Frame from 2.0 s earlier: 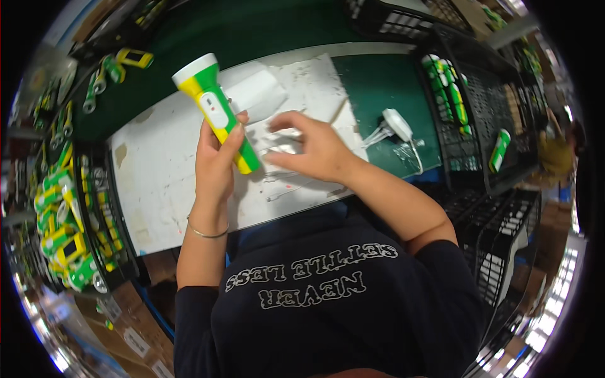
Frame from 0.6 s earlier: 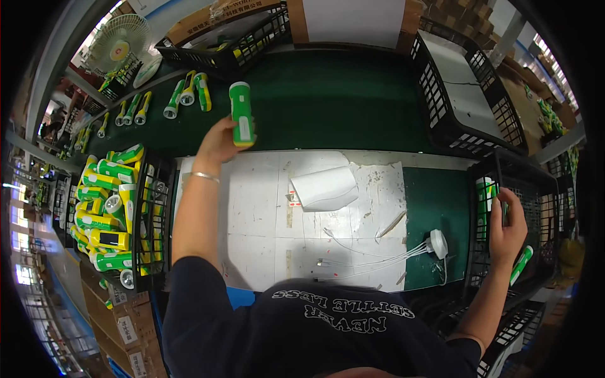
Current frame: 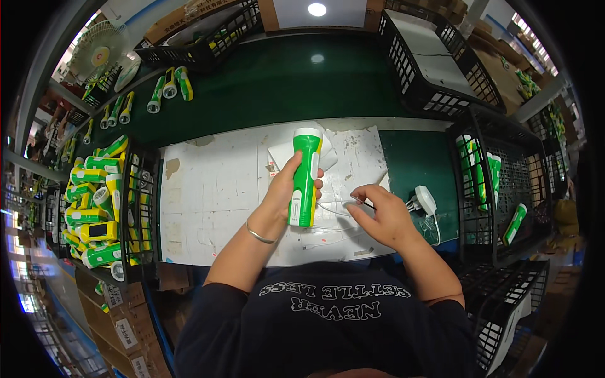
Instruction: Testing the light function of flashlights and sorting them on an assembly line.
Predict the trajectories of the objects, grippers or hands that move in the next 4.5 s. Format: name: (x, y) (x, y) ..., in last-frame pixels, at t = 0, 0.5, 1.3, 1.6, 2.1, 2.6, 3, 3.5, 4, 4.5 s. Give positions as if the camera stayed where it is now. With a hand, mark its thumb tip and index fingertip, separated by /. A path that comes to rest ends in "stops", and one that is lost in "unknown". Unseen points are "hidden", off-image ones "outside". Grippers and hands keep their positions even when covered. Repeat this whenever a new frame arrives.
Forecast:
green and yellow flashlight: (305, 176) (332, 205) (332, 225) (337, 223) (317, 200) (297, 194) (307, 205) (318, 204) (296, 185) (314, 182)
white charging cable: (342, 214) (342, 214) (342, 214) (342, 214) (342, 214) (342, 214) (342, 214) (342, 214) (352, 217) (362, 214)
thin metal pin tool: (365, 202) hidden hidden hidden (342, 210) hidden hidden hidden hidden (347, 184)
left hand: (299, 153)/(315, 164) (319, 169)/(341, 171) (342, 181)/(346, 173) (332, 177)/(351, 179) (318, 173)/(324, 174) (275, 156)/(307, 170) (321, 189)/(316, 177) (281, 235)/(282, 208) (305, 210)/(288, 181) (317, 202)/(304, 170)
right hand: (352, 208)/(358, 197) (327, 237)/(321, 231) (314, 258)/(316, 267) (319, 250)/(320, 261) (349, 220)/(352, 218) (323, 267)/(337, 262) (341, 183)/(362, 193) (359, 205)/(350, 165) (319, 196)/(323, 189) (333, 194)/(336, 196)

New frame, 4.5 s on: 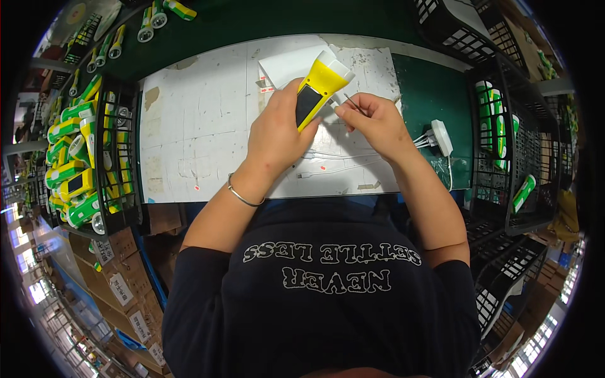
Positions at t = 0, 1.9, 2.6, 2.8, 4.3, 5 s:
green and yellow flashlight: (314, 96) (515, 144) (515, 131) stops
green and yellow flashlight: (180, 9) (183, 13) (312, 105) (315, 114) (313, 113) (315, 129)
white charging cable: (371, 142) (351, 137) stops
thin metal pin tool: (354, 104) hidden (389, 144) (374, 155) hidden hidden
left hand: (317, 122)/(302, 83) (172, 26)/(179, 22) (294, 72)/(316, 81) (305, 77)/(327, 92) (324, 90)/(322, 87) (293, 163)/(294, 133)
right hand: (337, 113)/(340, 117) (524, 144)/(528, 147) (376, 151)/(379, 137) (358, 163)/(362, 148) (337, 121)/(367, 128) (351, 137)/(339, 92)

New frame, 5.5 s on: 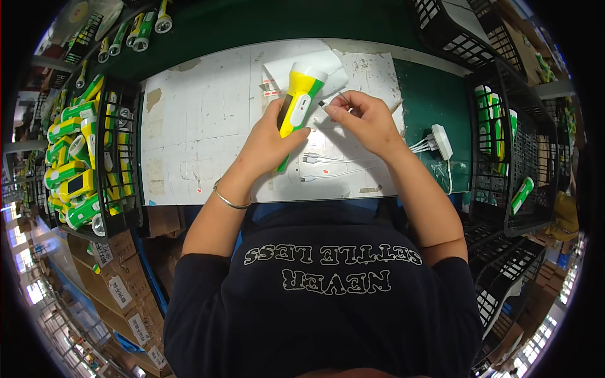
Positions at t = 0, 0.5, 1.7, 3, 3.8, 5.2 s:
green and yellow flashlight: (297, 112) (316, 105) (369, 72) (511, 135) (511, 135) hidden
green and yellow flashlight: (164, 16) (164, 16) (164, 16) (167, 12) (227, 23) (304, 100)
thin metal pin tool: (345, 98) (357, 100) hidden hidden hidden hidden
left hand: (308, 133)/(290, 104) (321, 132)/(303, 95) (285, 96)/(293, 49) (178, 32)/(176, 19) (197, 6)/(232, 3) (285, 62)/(307, 71)
right hand: (329, 112)/(332, 112) (339, 113)/(342, 115) (391, 163)/(409, 129) (526, 149)/(525, 152) (530, 146)/(527, 146) (328, 206)/(341, 198)

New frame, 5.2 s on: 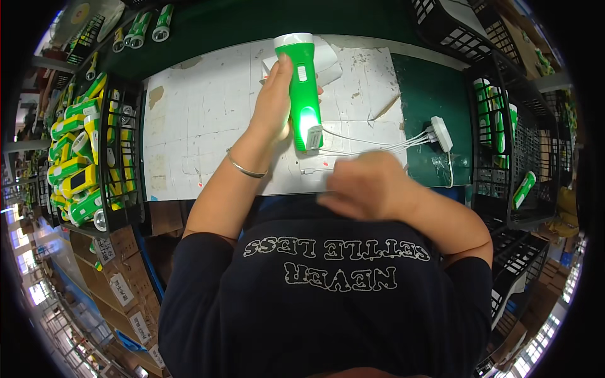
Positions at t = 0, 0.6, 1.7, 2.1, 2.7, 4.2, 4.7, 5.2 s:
green and yellow flashlight: (302, 92) (314, 106) (298, 97) (312, 95) (293, 75) (521, 125) (518, 115) (518, 115)
green and yellow flashlight: (164, 23) (164, 23) (164, 23) (164, 23) (164, 23) (179, 14) (246, 16) (288, 33)
white charging cable: (354, 139) (354, 139) (358, 139) (371, 133) (371, 139) (355, 138) stops
thin metal pin tool: hidden hidden hidden (356, 87) (361, 99) hidden hidden hidden
left hand: (283, 56)/(305, 65) (321, 83)/(322, 80) (305, 125)/(288, 95) (316, 126)/(304, 94) (299, 104)/(281, 68) (194, 35)/(185, 19) (230, 25)/(245, 6) (290, 17)/(305, 26)
right hand: (327, 196)/(340, 188) (323, 120)/(352, 115) (317, 119)/(325, 105) (340, 98)/(337, 97) (343, 112)/(342, 112) (514, 146)/(533, 136) (536, 115)/(545, 115) (443, 109)/(449, 82)

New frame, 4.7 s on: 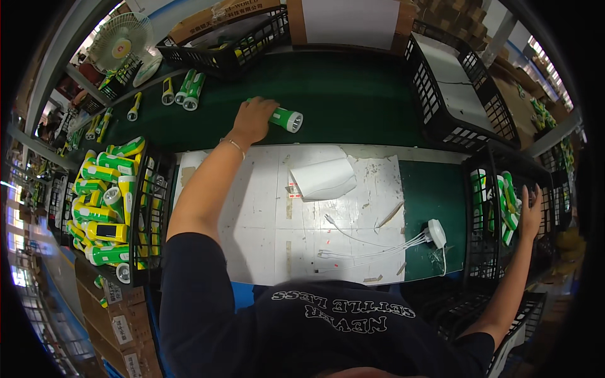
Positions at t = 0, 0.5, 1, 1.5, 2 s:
green and yellow flashlight: (277, 116) (318, 161) (333, 220) (346, 245) (344, 244)
left hand: (261, 119)/(275, 103) (318, 136)/(329, 141) (326, 183)/(341, 191) (338, 199)/(355, 202) (344, 206)/(347, 200)
right hand: (526, 189)/(536, 184) (435, 222)/(444, 195) (365, 238)/(367, 233) (350, 246)/(358, 245) (335, 243)/(357, 246)

